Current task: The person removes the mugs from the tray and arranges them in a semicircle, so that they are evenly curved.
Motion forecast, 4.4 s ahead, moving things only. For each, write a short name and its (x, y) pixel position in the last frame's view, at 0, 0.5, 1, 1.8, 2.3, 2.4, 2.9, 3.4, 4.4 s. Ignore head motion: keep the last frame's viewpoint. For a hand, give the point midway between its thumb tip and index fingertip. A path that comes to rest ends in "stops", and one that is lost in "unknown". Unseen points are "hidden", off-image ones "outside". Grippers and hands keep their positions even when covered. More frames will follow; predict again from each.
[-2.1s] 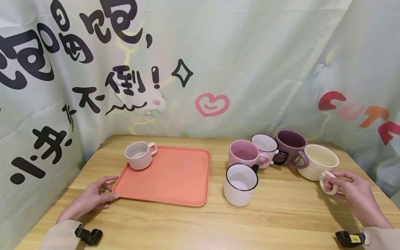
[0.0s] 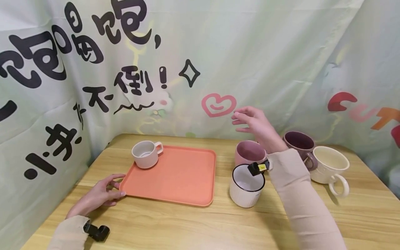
small off-white ribbed mug: (145, 155) (145, 155) (145, 155) (145, 155) (145, 155) (145, 155) (145, 154) (149, 156) (161, 148)
right hand: (237, 114) (212, 114) (190, 125) (174, 140) (169, 142) (168, 143) (161, 143) (163, 155) (178, 151)

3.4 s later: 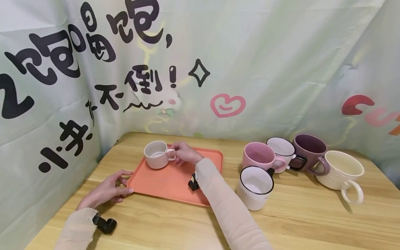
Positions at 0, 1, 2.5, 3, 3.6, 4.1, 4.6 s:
small off-white ribbed mug: (156, 155) (169, 147) (188, 151) (210, 145) (235, 141) (257, 140) (276, 143)
right hand: (170, 154) (185, 150) (205, 149) (227, 146) (255, 143) (278, 143) (298, 148)

